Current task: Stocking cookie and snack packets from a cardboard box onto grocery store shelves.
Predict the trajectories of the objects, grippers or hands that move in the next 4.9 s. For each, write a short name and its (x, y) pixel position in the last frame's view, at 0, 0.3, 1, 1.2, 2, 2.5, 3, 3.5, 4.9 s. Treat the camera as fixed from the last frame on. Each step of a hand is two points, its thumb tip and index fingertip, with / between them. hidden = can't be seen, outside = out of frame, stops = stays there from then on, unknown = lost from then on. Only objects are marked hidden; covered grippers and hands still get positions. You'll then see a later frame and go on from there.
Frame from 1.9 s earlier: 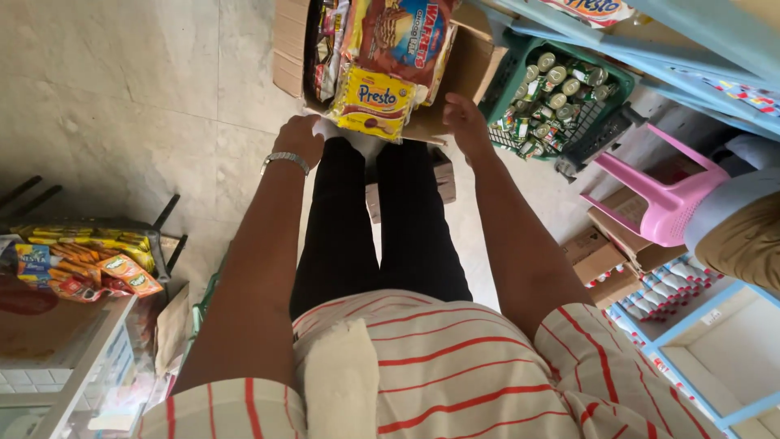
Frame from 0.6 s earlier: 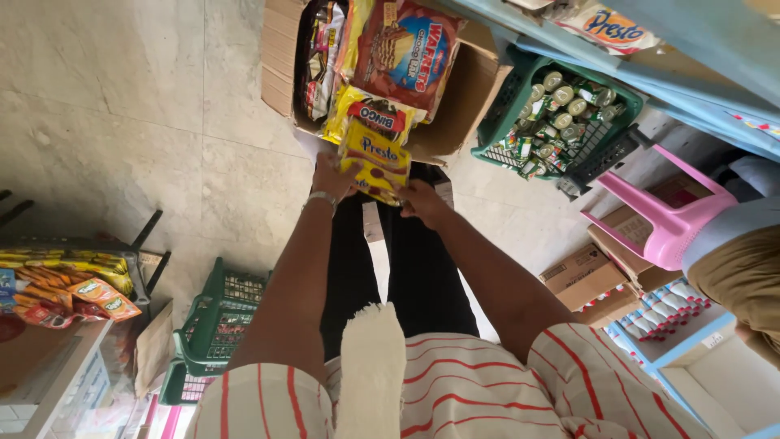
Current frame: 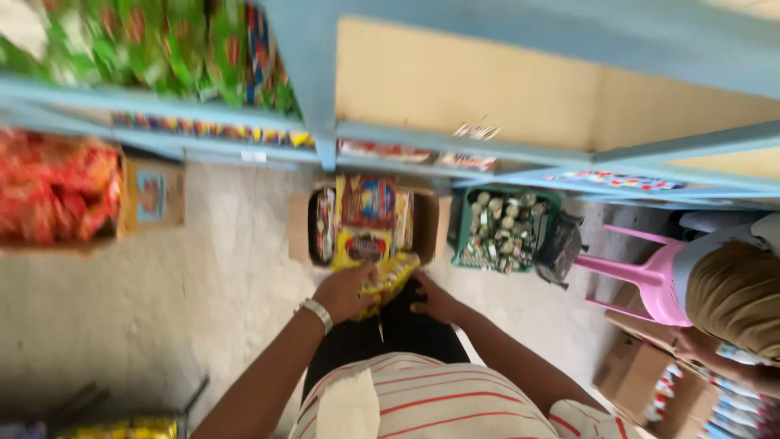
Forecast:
yellow Presto cookie pack: (388, 282) (418, 276) outside outside hidden outside outside outside outside
left hand: (374, 300)/(368, 278) (401, 300)/(405, 275) (777, 298)/outside outside outside outside outside outside outside
right hand: (411, 309)/(412, 270) (413, 299)/(407, 277) (755, 209)/outside outside outside outside outside outside outside

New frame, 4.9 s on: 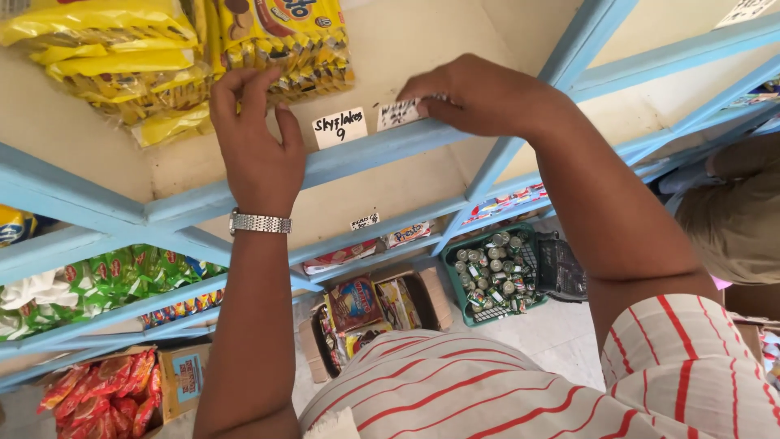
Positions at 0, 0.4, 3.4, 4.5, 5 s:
yellow Bingo cookie pack: (369, 338) (369, 338) (369, 338) (369, 338) (369, 360)
left hand: (280, 108)/(275, 73) (282, 110)/(279, 78) (399, 200)/(406, 175) (365, 387)/(357, 381) (386, 386)/(362, 379)
right hand: (419, 108)/(402, 100) (418, 120)/(404, 106) (517, 129)/(516, 123) (412, 363)/(410, 353) (408, 370)/(414, 362)

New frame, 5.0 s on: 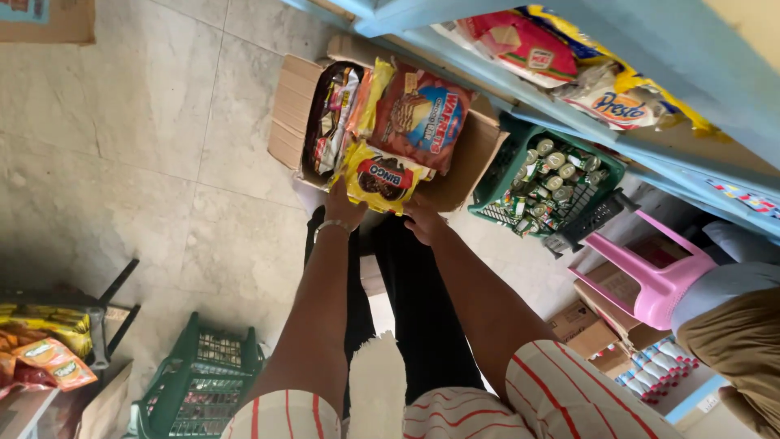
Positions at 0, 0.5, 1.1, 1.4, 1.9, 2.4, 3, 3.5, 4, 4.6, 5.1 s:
yellow Bingo cookie pack: (381, 178) (377, 202) (459, 275) (550, 398) outside hidden hidden hidden hidden hidden hidden
left hand: (367, 202)/(339, 171) (362, 214)/(341, 200) (440, 307)/(440, 261) outside/(565, 324) outside unknown
right hand: (403, 201)/(411, 192) (402, 218)/(400, 218) (459, 278)/(490, 223) (539, 376)/(541, 298) outside outside unknown

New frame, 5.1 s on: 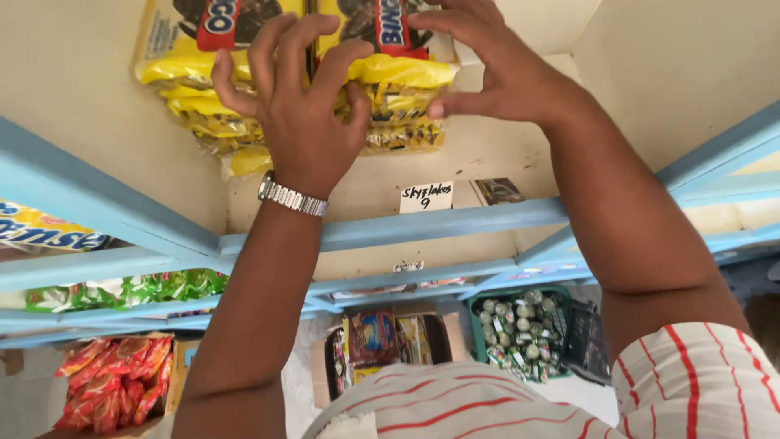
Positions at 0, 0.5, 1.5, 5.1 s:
yellow Bingo cookie pack: (385, 30) (397, 54) (401, 80) hidden
left hand: (341, 96)/(362, 65) (336, 112)/(353, 90) (364, 167)/(316, 70) (377, 424)/(372, 412)
right hand: (432, 116)/(416, 27) (439, 117)/(431, 31) (463, 47)/(427, 61) (524, 253)/(526, 228)

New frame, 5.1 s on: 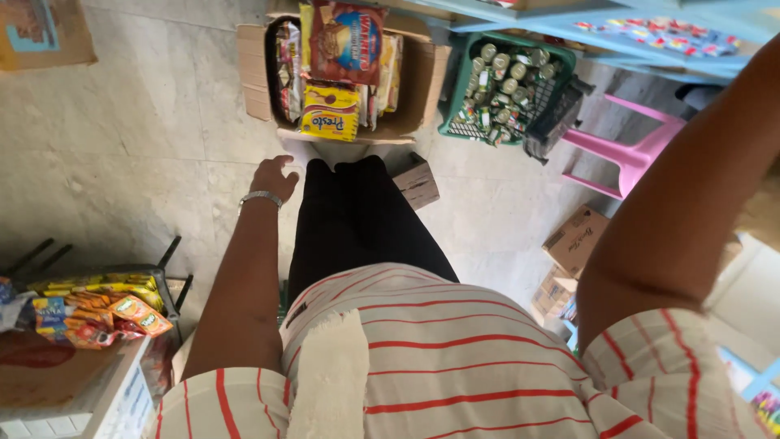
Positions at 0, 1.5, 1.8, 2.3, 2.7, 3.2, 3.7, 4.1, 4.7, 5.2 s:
yellow Presto cookie pack: (329, 112) (320, 169) (324, 188) (363, 198) (419, 263) (566, 244) (687, 276) outside hidden hidden
left hand: (298, 175)/(291, 158) (307, 178)/(295, 179) (309, 200)/(294, 190) (342, 234)/(343, 181) (413, 324)/(433, 207) (498, 350)/(508, 221) (571, 368)/(613, 239) outside unknown
right hand: (621, 20)/outside (348, 179)/(350, 178) (355, 204)/(363, 191) (394, 215)/(406, 164) (458, 277)/(467, 213) (602, 291)/(622, 194) (645, 350)/(706, 252) (756, 356)/outside unknown

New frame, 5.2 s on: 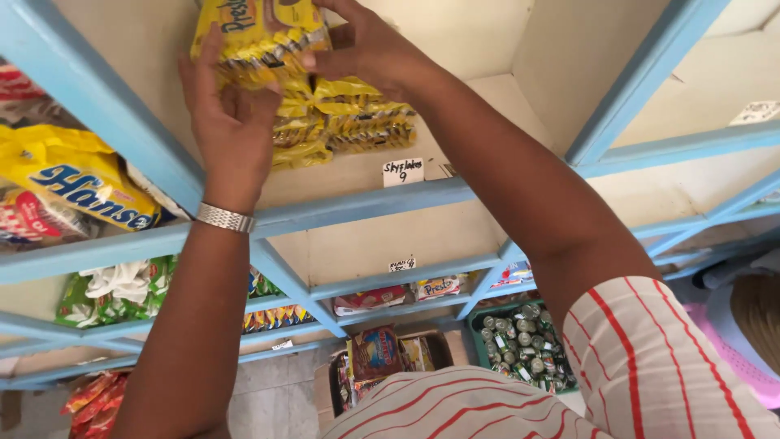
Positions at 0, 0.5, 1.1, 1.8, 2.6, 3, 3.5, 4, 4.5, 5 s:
yellow Bingo cookie pack: (353, 88) (353, 88) (353, 88) (359, 45) (375, 49) (366, 23) outside outside outside outside
yellow Presto cookie pack: (258, 30) (236, 40) (219, 23) (226, 11) (227, 55) stops
left hand: (270, 88)/(197, 32) (322, 126)/(267, 58) (330, 122)/(269, 52) (329, 115)/(317, 67) (356, 129)/(377, 73) (349, 90)/(386, 46) (219, 44)/outside (287, 87)/(211, 7) (261, 51)/outside (276, 51)/outside
right hand: (308, 48)/(309, 7) (295, 55)/(303, 3) (369, 8)/outside (408, 39)/(404, 45) (414, 54)/(413, 57) (438, 36)/(429, 22) (292, 29)/outside (267, 48)/outside (247, 40)/outside (380, 56)/outside

